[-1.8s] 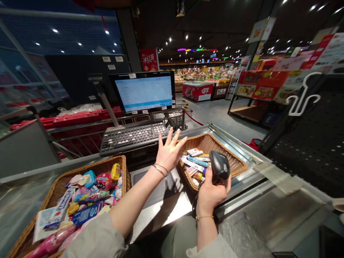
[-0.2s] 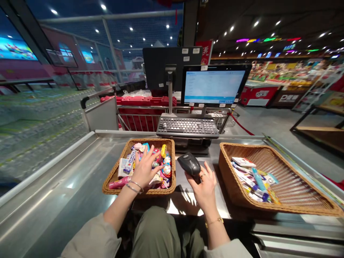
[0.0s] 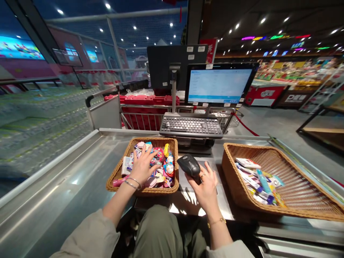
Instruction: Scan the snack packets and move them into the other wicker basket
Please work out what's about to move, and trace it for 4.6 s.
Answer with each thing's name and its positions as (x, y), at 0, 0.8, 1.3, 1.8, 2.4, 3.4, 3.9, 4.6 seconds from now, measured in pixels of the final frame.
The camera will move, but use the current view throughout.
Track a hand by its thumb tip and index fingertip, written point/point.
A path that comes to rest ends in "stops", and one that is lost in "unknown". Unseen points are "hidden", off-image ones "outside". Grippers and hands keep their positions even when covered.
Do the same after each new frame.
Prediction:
left hand: (159, 165)/(158, 153) (146, 163)/(150, 154) (147, 162)/(147, 159) (152, 160)/(149, 160) (150, 158)/(149, 157) (149, 163)/(154, 160) (150, 166)/(155, 164) (147, 162)/(154, 158)

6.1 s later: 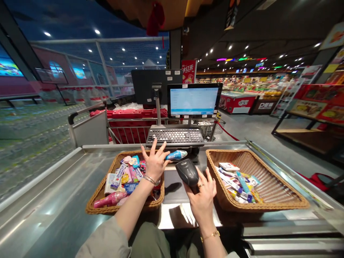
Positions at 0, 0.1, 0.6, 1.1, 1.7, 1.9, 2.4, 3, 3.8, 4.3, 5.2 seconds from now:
black handheld barcode scanner: (187, 172) (187, 172) (188, 172) (188, 172) (188, 173) (189, 172) (201, 168) (222, 168) (254, 173) (264, 178) (208, 170)
blue tube-shaped snack packet: (176, 155) (177, 155) (180, 154) (180, 154) (180, 154) (181, 155) (186, 154) (196, 155) (213, 158) (236, 173) (236, 173)
left hand: (170, 159)/(170, 153) (172, 159)/(171, 153) (174, 159)/(175, 152) (174, 158)/(175, 152) (174, 158)/(175, 152) (175, 159)/(176, 152) (181, 159)/(181, 152) (192, 159)/(193, 152) (212, 158)/(214, 153) (224, 165)/(225, 151) (181, 175)/(180, 162)
right hand: (186, 183)/(190, 175) (186, 183)/(190, 175) (187, 183)/(191, 174) (187, 183)/(191, 175) (187, 183)/(191, 175) (189, 183)/(193, 175) (198, 179)/(205, 170) (217, 176)/(227, 171) (244, 176)/(249, 180) (250, 180)/(255, 186) (201, 177)/(210, 172)

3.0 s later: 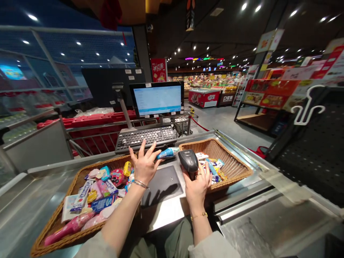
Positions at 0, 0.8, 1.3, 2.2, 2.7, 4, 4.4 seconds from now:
black handheld barcode scanner: (188, 161) (213, 159) (220, 161) (176, 165) (155, 173) (143, 181) (144, 180)
blue tube-shaped snack packet: (168, 153) (184, 153) (204, 161) stops
pale pink snack packet with yellow-white end: (102, 216) (102, 216) (102, 216) (102, 216) hidden (119, 206) (116, 201)
left hand: (161, 158)/(162, 151) (180, 153)/(181, 148) (191, 157)/(190, 145) (152, 176)/(150, 164) (123, 191)/(120, 177) (114, 217)/(109, 203) (108, 207)/(105, 204)
right hand: (184, 169)/(193, 162) (205, 163)/(211, 166) (211, 165)/(216, 169) (170, 174)/(179, 167) (152, 184)/(158, 175) (141, 193)/(145, 184) (142, 191)/(147, 184)

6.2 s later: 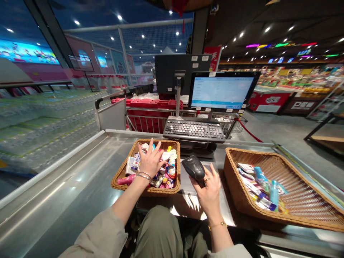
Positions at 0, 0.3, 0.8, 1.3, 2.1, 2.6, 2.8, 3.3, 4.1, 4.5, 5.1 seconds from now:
black handheld barcode scanner: (193, 168) (194, 168) (195, 168) (195, 167) (196, 168) (196, 168) (198, 166) (207, 165) (230, 165) (244, 169) (268, 177)
pale pink snack packet with yellow-white end: (169, 156) (174, 154) (178, 153) (179, 152) (180, 152) (180, 153) (182, 152) (187, 152) (201, 152) (214, 153) (235, 158)
left hand: (165, 159)/(165, 152) (170, 158)/(169, 151) (174, 157)/(173, 149) (176, 158)/(175, 149) (176, 157)/(176, 149) (176, 157)/(176, 149) (178, 157)/(177, 149) (182, 157)/(182, 149) (195, 156)/(195, 148) (209, 158)/(208, 147) (227, 160)/(231, 151)
right hand: (192, 178)/(196, 172) (192, 178)/(196, 172) (193, 178)/(198, 172) (194, 178)/(198, 172) (194, 178)/(198, 171) (195, 178)/(199, 171) (196, 177)/(201, 169) (206, 173)/(210, 168) (226, 173)/(231, 170) (237, 175)/(246, 174) (255, 179)/(264, 183)

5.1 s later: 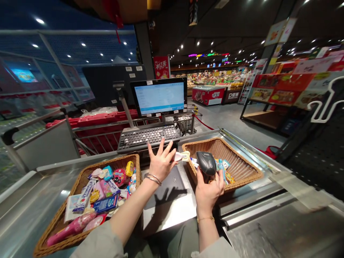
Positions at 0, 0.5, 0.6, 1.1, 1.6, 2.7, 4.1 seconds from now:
black handheld barcode scanner: (206, 163) (219, 166) (218, 167) (200, 165) (167, 171) (146, 184) (149, 182)
pale pink snack packet with yellow-white end: (182, 156) (202, 157) (202, 157) hidden hidden hidden hidden
bright pink bottle-shaped snack packet: (72, 229) (72, 229) (72, 229) (72, 229) (72, 229) hidden (75, 204)
left hand: (177, 161)/(177, 151) (201, 159)/(201, 142) (199, 160)/(198, 144) (164, 167)/(163, 155) (122, 186)/(122, 174) (109, 207)/(108, 195) (87, 203)/(87, 197)
right hand: (198, 169)/(207, 169) (210, 170)/(222, 171) (209, 170)/(220, 171) (192, 172)/(204, 168) (163, 182)/(169, 175) (145, 195)/(148, 186) (148, 194)/(152, 184)

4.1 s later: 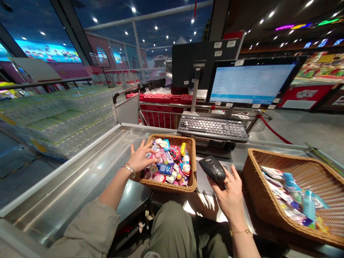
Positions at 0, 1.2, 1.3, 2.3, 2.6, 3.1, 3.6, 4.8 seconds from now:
black handheld barcode scanner: (212, 169) (216, 169) (216, 169) (214, 169) (215, 169) (214, 169) (215, 170) (219, 169)
bright pink bottle-shaped snack packet: (152, 156) (165, 159) (165, 159) (175, 153) (177, 153) (173, 156) (172, 154) (190, 152)
left hand: (158, 160)/(157, 155) (164, 159)/(171, 160) (164, 159)/(171, 162) (183, 162)/(173, 156) (181, 161)/(176, 152) (169, 162)/(168, 157) (169, 158)/(167, 156) (189, 160)/(184, 153)
right hand: (211, 180)/(214, 172) (214, 180)/(217, 173) (214, 180)/(217, 173) (212, 180)/(215, 172) (213, 180)/(216, 173) (213, 180)/(216, 173) (213, 180)/(216, 174) (219, 180)/(221, 174)

